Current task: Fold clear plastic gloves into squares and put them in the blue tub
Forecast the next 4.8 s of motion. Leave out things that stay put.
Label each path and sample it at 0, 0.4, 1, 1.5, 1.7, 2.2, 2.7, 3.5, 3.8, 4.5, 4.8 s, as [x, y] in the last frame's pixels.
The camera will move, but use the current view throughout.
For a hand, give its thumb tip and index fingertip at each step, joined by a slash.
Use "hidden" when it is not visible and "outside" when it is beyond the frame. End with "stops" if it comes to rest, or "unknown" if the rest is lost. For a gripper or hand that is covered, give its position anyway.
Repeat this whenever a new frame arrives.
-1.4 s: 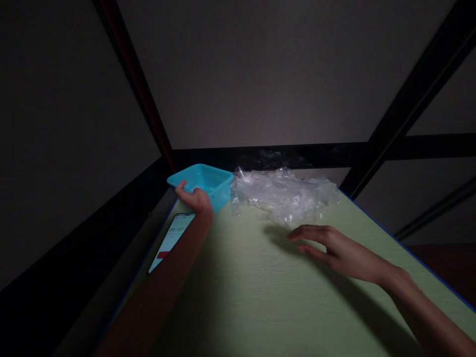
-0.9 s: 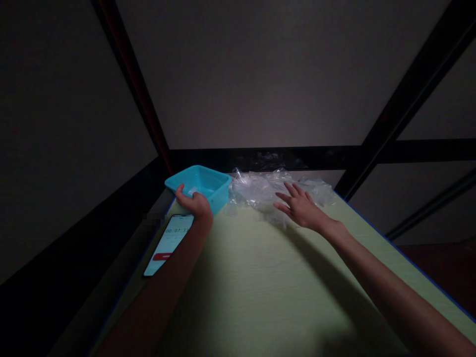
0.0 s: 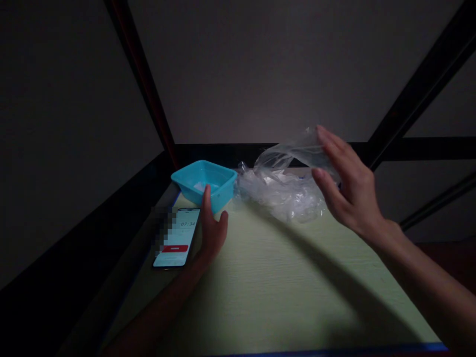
clear plastic glove: [292, 154] [254, 235] [266, 237] [270, 263] [274, 271] [272, 259] [266, 264] [267, 270] stops
left hand: [222, 213]/[209, 185] [224, 223]/[218, 201] [238, 231]/[236, 227] [248, 271]/[267, 247] [245, 267]/[266, 256] [234, 241]/[238, 247] [258, 307]/[255, 303] [277, 264]/[279, 243] [266, 255]/[269, 236] [248, 251]/[251, 232] [249, 251]/[251, 232]
right hand: [312, 175]/[312, 134] [295, 282]/[274, 264] [313, 236]/[307, 248] [281, 259]/[274, 222] [277, 255]/[270, 246] [304, 249]/[294, 259] [307, 270]/[293, 267] [279, 262]/[267, 238] [277, 264]/[272, 239] [289, 274]/[288, 241] [302, 276]/[299, 243]

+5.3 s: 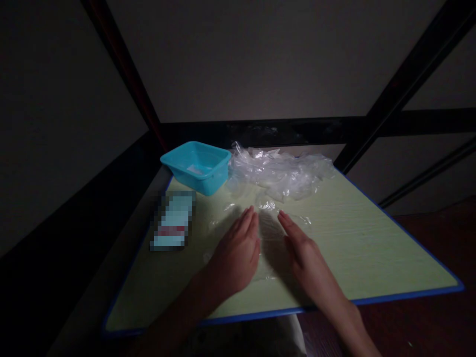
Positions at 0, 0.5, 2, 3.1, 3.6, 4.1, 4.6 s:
clear plastic glove: [265, 245] [264, 249] [264, 251] stops
left hand: [255, 237]/[258, 215] [255, 257]/[257, 233] [276, 234]/[277, 212] [253, 219]/[250, 200] [254, 211]/[257, 195] [254, 214]/[257, 211] [248, 204]/[254, 207]
right hand: [289, 241]/[277, 213] [264, 254]/[255, 230] [297, 230]/[287, 208] [280, 246]/[283, 219] [292, 228]/[285, 211] [286, 232]/[280, 216] [288, 222]/[290, 223]

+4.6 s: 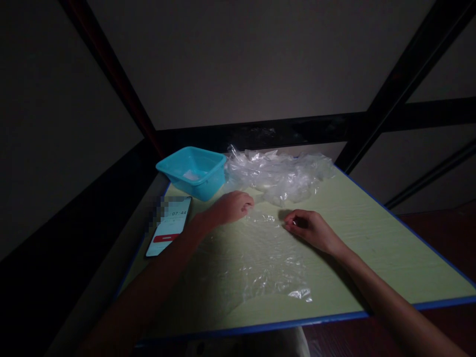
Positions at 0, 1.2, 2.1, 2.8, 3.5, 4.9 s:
clear plastic glove: [257, 260] [254, 261] [256, 263] [254, 264] [248, 267] [254, 262]
left hand: [243, 208]/[249, 212] [238, 233]/[241, 237] [263, 258]/[262, 232] [246, 245]/[250, 225] [255, 260]/[254, 225] [261, 254]/[256, 221]
right hand: [284, 226]/[286, 228] [284, 244]/[272, 229] [284, 248]/[275, 234] [285, 229]/[276, 209] [245, 261]/[254, 225] [300, 255]/[306, 221]

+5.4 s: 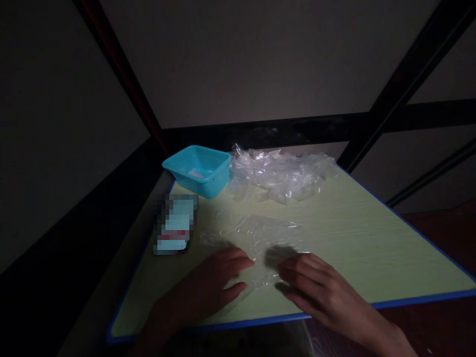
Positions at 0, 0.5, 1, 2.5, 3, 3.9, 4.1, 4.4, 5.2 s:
left hand: [243, 284]/[256, 267] [237, 274]/[248, 272] [231, 274]/[243, 265] [229, 270]/[244, 262] [237, 268]/[242, 242] [235, 267]/[242, 241] [233, 264]/[243, 236] [246, 249]/[248, 226] [249, 250]/[245, 225]
right hand: [286, 291]/[279, 281] [257, 286]/[255, 285] [245, 287]/[250, 289] [266, 274]/[253, 267] [243, 336]/[239, 269] [299, 335]/[291, 284] [302, 308]/[300, 261] [250, 247]/[251, 222] [290, 252]/[293, 221]

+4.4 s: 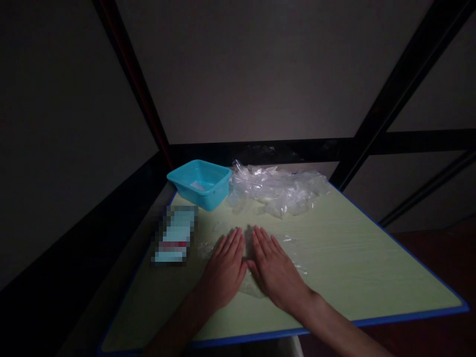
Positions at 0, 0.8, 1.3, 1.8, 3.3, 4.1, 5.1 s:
clear plastic glove: [254, 261] [261, 262] [262, 262] [258, 262] [259, 264] [253, 282] [258, 298]
left hand: [243, 261]/[246, 237] [246, 262]/[242, 237] [242, 258]/[244, 232] [224, 270]/[235, 264] [227, 276]/[236, 277] [255, 334]/[265, 322] [256, 343]/[262, 345]
right hand: [247, 258]/[248, 234] [286, 265]/[288, 234] [298, 269]/[294, 237] [294, 297]/[285, 272] [297, 356]/[280, 291] [274, 341]/[257, 338] [289, 286]/[278, 283]

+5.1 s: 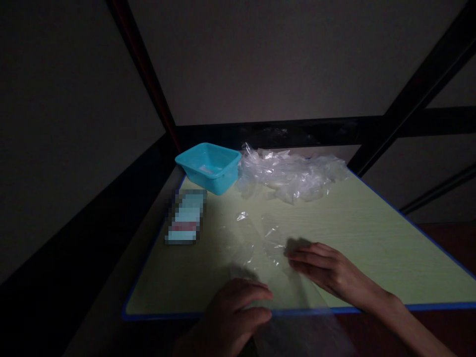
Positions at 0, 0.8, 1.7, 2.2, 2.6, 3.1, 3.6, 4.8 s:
clear plastic glove: [268, 280] [267, 275] [264, 260] [262, 247] [259, 243] stops
left hand: [267, 320]/[272, 322] [238, 281]/[246, 284] [237, 251]/[234, 258] [233, 248]/[231, 254] [234, 251]/[233, 253] [236, 255]/[231, 242] [232, 267]/[226, 241] [260, 259]/[260, 233]
right hand: [301, 270]/[288, 266] [310, 277]/[293, 274] [290, 245]/[293, 253] [287, 238]/[293, 252] [284, 235]/[289, 246] [286, 237]/[282, 229] [288, 243]/[284, 230] [264, 288]/[265, 239]

